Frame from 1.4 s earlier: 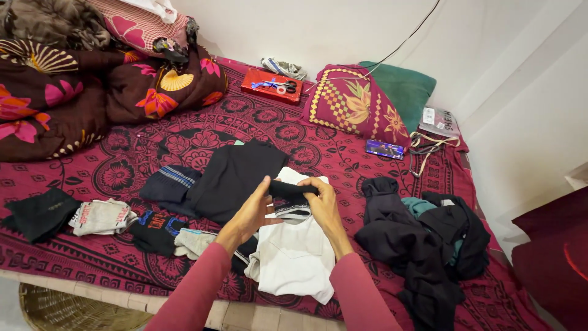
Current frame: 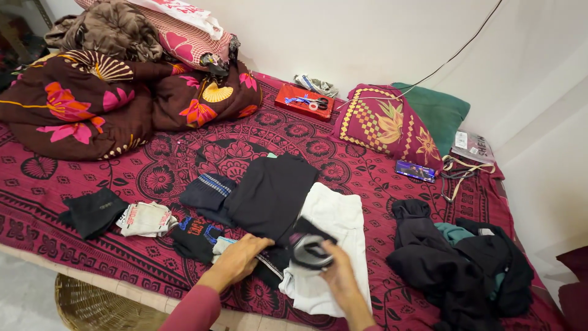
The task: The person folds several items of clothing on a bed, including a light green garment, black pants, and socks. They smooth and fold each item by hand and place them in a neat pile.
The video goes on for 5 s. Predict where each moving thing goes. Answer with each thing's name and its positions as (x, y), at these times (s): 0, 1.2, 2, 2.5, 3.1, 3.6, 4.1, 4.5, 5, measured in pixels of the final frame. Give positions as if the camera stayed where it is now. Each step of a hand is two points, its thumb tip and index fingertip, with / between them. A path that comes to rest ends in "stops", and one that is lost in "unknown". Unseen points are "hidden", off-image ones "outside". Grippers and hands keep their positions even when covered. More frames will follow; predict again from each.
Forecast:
black sock with grey-white trim: (310, 248) (290, 250) (273, 267) (275, 263) (282, 261) (269, 266) stops
left hand: (255, 258)/(272, 242) (268, 260)/(256, 236) (258, 235)/(253, 235) (265, 262)/(266, 245) (263, 263)/(262, 237) (269, 276)/(273, 252) (239, 255)/(248, 233) (246, 274)/(247, 246) (248, 270)/(254, 243)
right hand: (328, 244)/(319, 241) (319, 234)/(298, 243) (292, 266)/(308, 249) (279, 264)/(289, 252) (285, 258)/(297, 245) (272, 280)/(279, 259) (262, 290)/(265, 260) (253, 298)/(266, 261) (256, 290)/(271, 256)

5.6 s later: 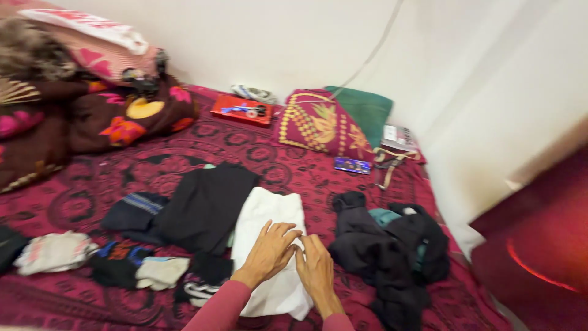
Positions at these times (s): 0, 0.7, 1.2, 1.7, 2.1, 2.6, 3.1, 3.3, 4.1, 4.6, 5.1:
grey striped sock: hidden hidden hidden (437, 210) (437, 210) (437, 210) (444, 213) (428, 204) (326, 244) (322, 246) (283, 239)
crumpled black garment: (388, 253) (388, 253) (388, 253) (394, 240) (400, 248) (414, 257) (413, 255) (409, 245) stops
left hand: (293, 250)/(299, 235) (404, 269)/(415, 254) (384, 279)/(377, 273) (392, 240)/(386, 245) (412, 250)/(403, 229) (403, 226)/(408, 209) (416, 230)/(410, 223) (393, 213)/(389, 210) (311, 254)/(303, 225) (310, 247)/(307, 236) (273, 231)/(256, 222)
right hand: (299, 249)/(300, 238) (405, 270)/(416, 254) (397, 264)/(400, 254) (416, 248)/(435, 237) (456, 263)/(451, 262) (419, 288)/(419, 291) (400, 284)/(405, 279) (409, 257)/(420, 246) (328, 249)/(325, 239) (321, 249)/(318, 238) (298, 258)/(294, 253)

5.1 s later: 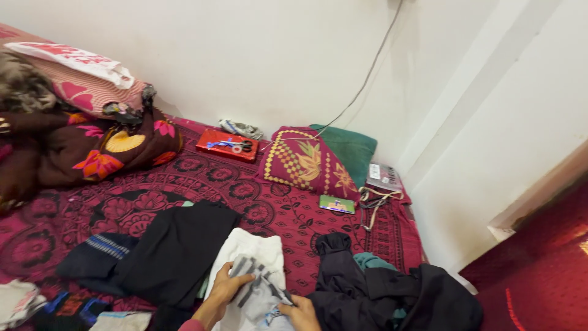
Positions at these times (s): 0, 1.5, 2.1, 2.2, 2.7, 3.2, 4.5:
grey striped sock: (257, 290) (306, 290) (294, 303) (290, 298) (259, 291) (266, 289) (264, 269)
grey striped sock: hidden (270, 300) (244, 313) (248, 315) (261, 294) stops
left hand: (251, 277)/(234, 265) (236, 285)/(237, 282) (273, 305)/(281, 281) (273, 302)/(269, 288) (262, 257)/(269, 263) (271, 267)/(272, 242) (260, 260)/(263, 241)
right hand: (278, 306)/(275, 300) (332, 275)/(325, 275) (285, 290)/(283, 280) (286, 278)/(286, 264) (290, 272)/(280, 279) (288, 271)/(290, 249) (273, 262)/(279, 239)

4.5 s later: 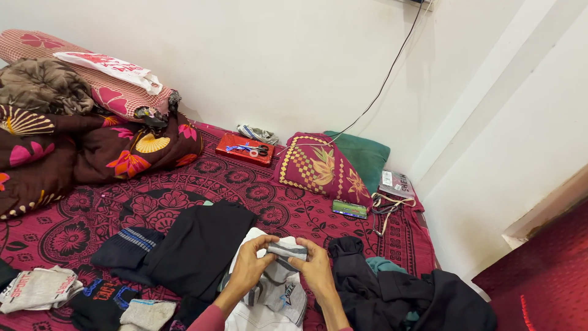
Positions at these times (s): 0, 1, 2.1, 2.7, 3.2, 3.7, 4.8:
grey striped sock: (285, 262) (269, 265) (203, 268) (184, 264) (158, 261) (103, 242) (80, 242)
left hand: (277, 257)/(279, 239) (265, 251)/(270, 244) (196, 266)/(198, 248) (147, 249)/(168, 246) (140, 260)/(131, 243) (79, 243)/(77, 238) (158, 276)/(160, 269)
right hand: (288, 259)/(294, 238) (275, 266)/(289, 247) (205, 268)/(211, 257) (195, 260)/(197, 256) (160, 263)/(172, 243) (110, 240)/(112, 237) (167, 286)/(163, 275)

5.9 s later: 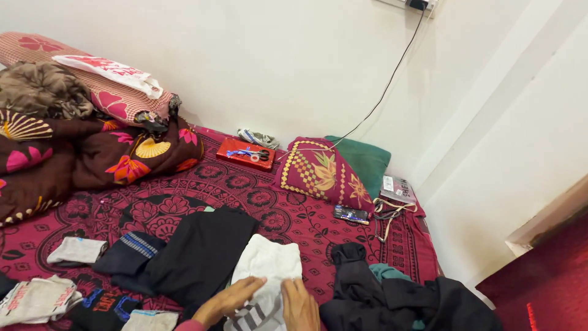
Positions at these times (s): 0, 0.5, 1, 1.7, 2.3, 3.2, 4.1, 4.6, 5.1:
grey striped sock: (262, 308) (226, 271) (215, 250) (209, 254) (206, 266) (148, 263) (75, 250) (65, 245) (66, 242)
left hand: (259, 283)/(257, 287) (224, 256)/(223, 251) (205, 255)/(208, 225) (202, 250)/(194, 231) (190, 246)/(209, 243) (135, 255)/(144, 240) (64, 247)/(54, 248) (53, 272)/(58, 254) (144, 251)/(145, 223)
right hand: (284, 291)/(285, 286) (252, 258)/(255, 257) (230, 257)/(238, 228) (224, 250)/(226, 234) (234, 239)/(241, 231) (175, 260)/(176, 250) (100, 247)/(109, 243) (95, 276)/(86, 252) (151, 268)/(150, 242)

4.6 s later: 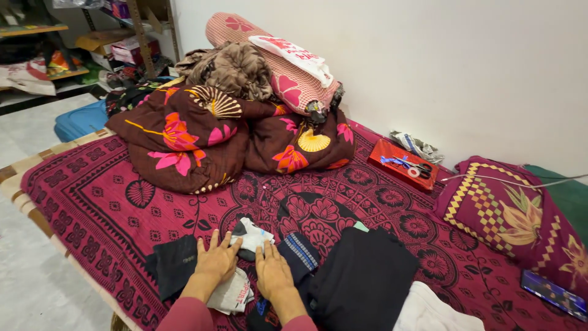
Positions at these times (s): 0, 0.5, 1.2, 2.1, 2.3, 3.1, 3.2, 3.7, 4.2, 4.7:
grey striped sock: (252, 236) (260, 245) stops
left hand: (237, 257)/(241, 238) (327, 286)/(334, 252) outside outside outside outside outside outside outside outside
right hand: (266, 275)/(262, 246) (333, 312)/(337, 280) outside outside outside outside outside outside outside outside

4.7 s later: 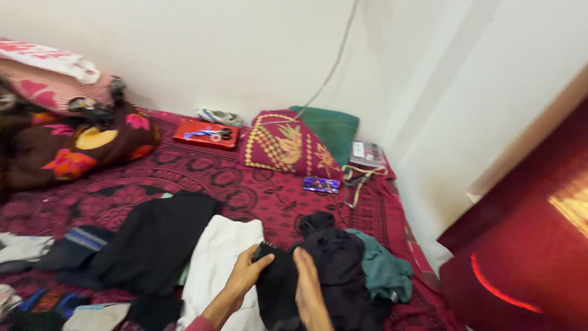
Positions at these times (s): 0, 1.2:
black sock with dark grey toe: (277, 283) (112, 262)
left hand: (273, 256)/(275, 252) (93, 249)/(86, 240)
right hand: (297, 253)/(298, 248) (115, 237)/(116, 243)

